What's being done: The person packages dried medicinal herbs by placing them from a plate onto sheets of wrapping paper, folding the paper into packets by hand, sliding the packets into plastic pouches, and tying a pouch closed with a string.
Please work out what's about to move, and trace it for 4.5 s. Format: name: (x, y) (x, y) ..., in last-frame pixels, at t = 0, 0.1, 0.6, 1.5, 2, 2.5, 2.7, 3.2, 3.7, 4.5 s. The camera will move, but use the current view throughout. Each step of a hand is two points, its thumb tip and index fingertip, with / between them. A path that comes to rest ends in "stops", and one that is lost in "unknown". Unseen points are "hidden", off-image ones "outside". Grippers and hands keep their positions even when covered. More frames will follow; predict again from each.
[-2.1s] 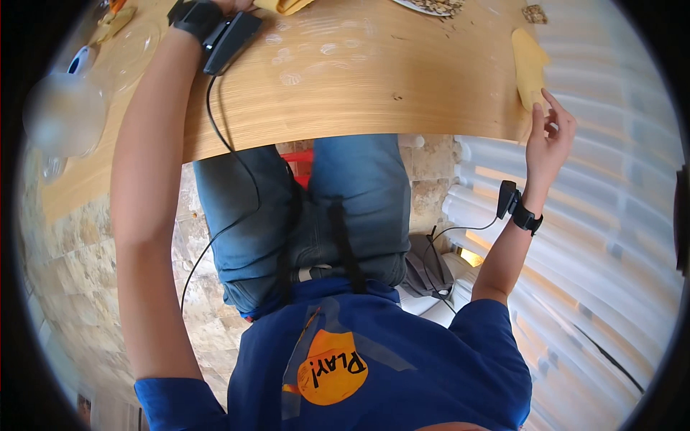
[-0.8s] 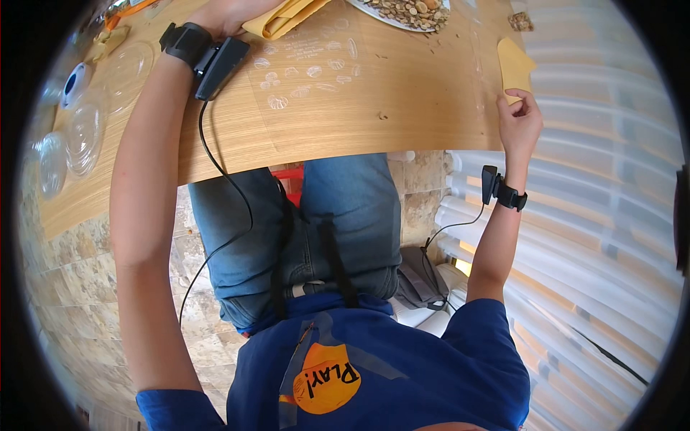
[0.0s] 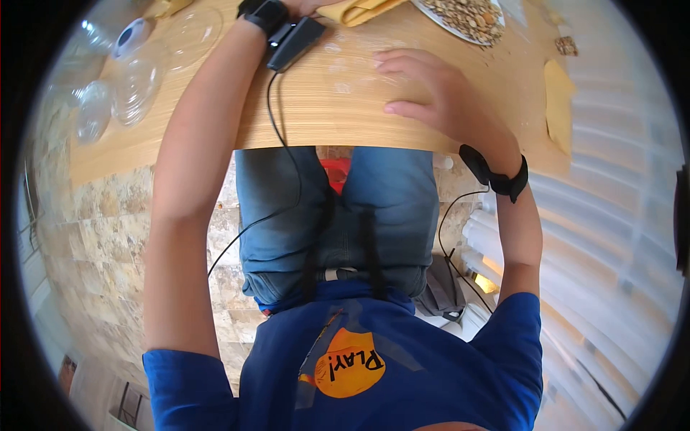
folded yellow paper packet: (364, 10) (378, 8) (383, 7) (380, 8) outside (406, 92) (367, 118) (344, 124) (340, 128) (351, 115)
clear plastic pouch: (361, 62) (361, 62) (383, 63) (388, 51) (377, 40) (376, 16) (372, 28) (371, 35) (403, 52) (416, 56)
left hand: outside outside outside outside outside (421, 81)/(400, 56) (369, 121)/(352, 104) (344, 125)/(328, 114) (340, 124)/(326, 122) (340, 106)/(340, 76)
right hand: (397, 102)/(393, 71) (393, 97)/(386, 66) (411, 80)/(391, 52) (427, 83)/(418, 73) (406, 85)/(391, 60) (397, 94)/(394, 63) (395, 97)/(388, 66) (395, 106)/(390, 87) (404, 102)/(403, 92) (387, 109)/(391, 100)

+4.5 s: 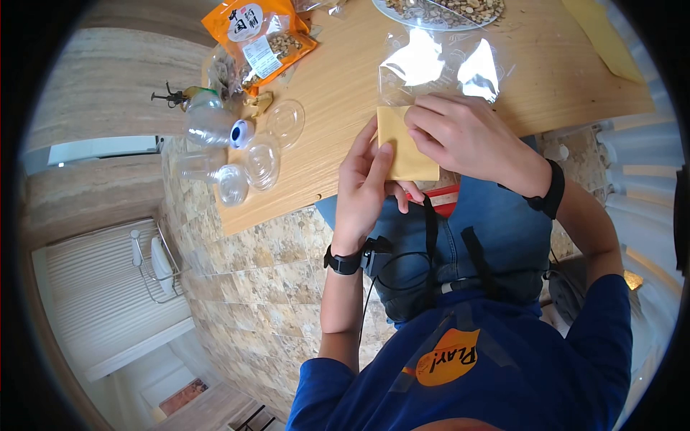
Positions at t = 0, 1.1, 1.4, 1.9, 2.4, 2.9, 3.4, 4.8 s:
folded yellow paper packet: (408, 144) (426, 102) (418, 79) (412, 89) (410, 94) (406, 98) (408, 98) (332, 0)
clear plastic pouch: (437, 73) (441, 80) (427, 84) (415, 96) (414, 102) (410, 104) (409, 101) outside
left hand: (389, 143)/(388, 119) (411, 144)/(404, 117) (397, 146)/(391, 109) (391, 184)/(382, 144) (390, 162)/(391, 159) (387, 141)/(375, 123) (383, 165)/(393, 142) (328, 9)/(338, 12)
right hand: (423, 130)/(423, 122) (425, 136)/(424, 129) (422, 145)/(416, 136) (449, 180)/(432, 156) (466, 149)/(466, 140) (463, 129)/(463, 108) (468, 154)/(451, 142) (492, 84)/(495, 81)

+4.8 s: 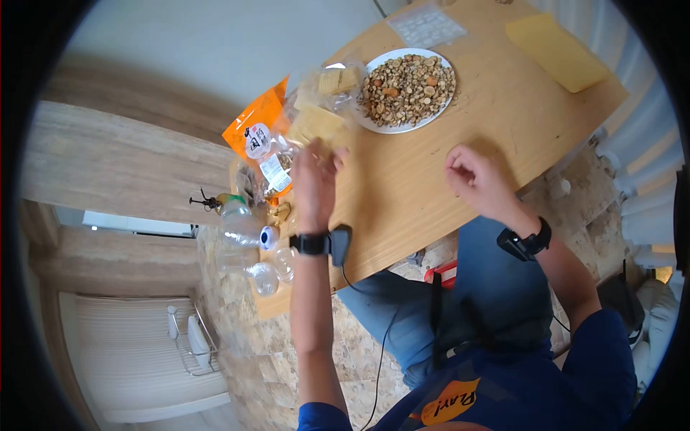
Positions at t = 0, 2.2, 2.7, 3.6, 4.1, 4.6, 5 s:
folded yellow paper packet: (316, 127) (339, 113) (339, 113) (339, 113) hidden hidden hidden
clear plastic pouch: (317, 127) (336, 117) (336, 117) (336, 117) hidden hidden hidden

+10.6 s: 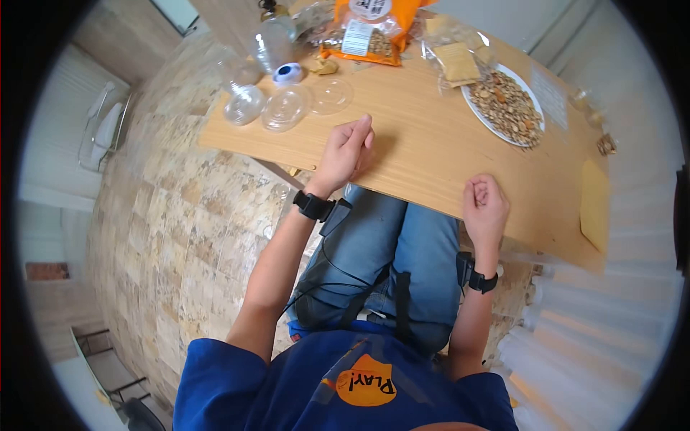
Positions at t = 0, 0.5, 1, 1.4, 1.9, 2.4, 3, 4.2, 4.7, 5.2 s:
yellow wrapping paper sheet: (594, 205) (594, 205) (594, 205) (594, 205) (594, 205) (593, 201) (592, 200) (599, 230) (622, 129) (437, 209)
left hand: (367, 116)/(370, 145) (401, 122)/(381, 142) (458, 124)/(439, 125) (458, 120)/(456, 122) (456, 117)/(467, 119) (461, 116)/(468, 116) (460, 116)/(467, 116) (462, 109)/(465, 117) (461, 94)/(462, 116) (446, 65)/(455, 103)
right hand: (470, 183)/(474, 183) (485, 192)/(487, 189) (486, 154)/(489, 142) (470, 140)/(471, 129) (579, 215)/(589, 213) (583, 239)/(589, 230) (587, 230)/(596, 235) (621, 229)/(622, 231) (631, 183)/(632, 173) (497, 208)/(495, 200)

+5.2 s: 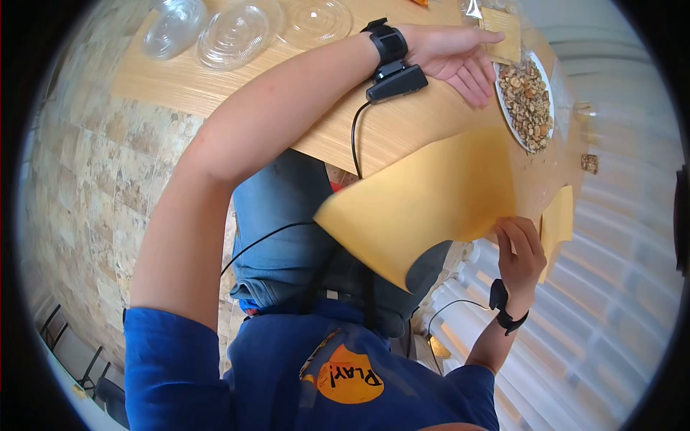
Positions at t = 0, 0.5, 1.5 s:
yellow wrapping paper sheet: (426, 199) (476, 176) (473, 161)
left hand: (503, 39)/(492, 85) (502, 29)/(501, 68) (491, 95)/(482, 118)
right hand: (500, 228)/(504, 223) (518, 240)/(516, 235) (516, 211)/(525, 191)

